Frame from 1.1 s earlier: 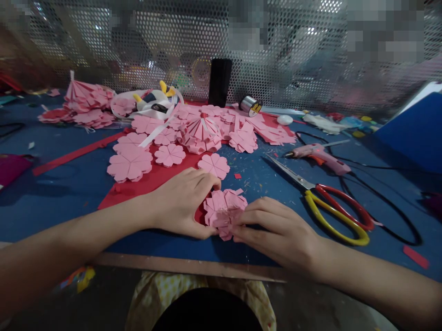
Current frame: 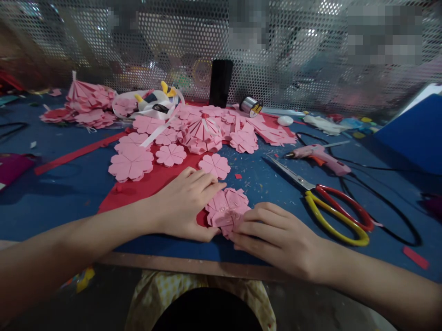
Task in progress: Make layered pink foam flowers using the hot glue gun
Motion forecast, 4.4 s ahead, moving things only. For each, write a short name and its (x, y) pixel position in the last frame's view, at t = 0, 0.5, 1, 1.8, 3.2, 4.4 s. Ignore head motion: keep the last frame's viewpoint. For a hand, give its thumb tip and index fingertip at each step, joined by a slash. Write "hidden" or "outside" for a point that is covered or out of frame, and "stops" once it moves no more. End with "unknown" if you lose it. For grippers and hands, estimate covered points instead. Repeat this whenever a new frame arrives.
pink foam flower cutout: (244, 139) (244, 139) (244, 139) (245, 139) (225, 209) (223, 208)
left hand: (218, 228)/(226, 189) (224, 238)/(224, 187) (228, 256)/(242, 240) (247, 294)/(236, 263) (243, 276)/(237, 263) (240, 271)/(236, 264)
right hand: (243, 250)/(234, 242) (253, 260)/(238, 250) (264, 280)/(248, 267) (241, 146)/(244, 137) (254, 222)/(233, 215) (254, 231)/(236, 225)

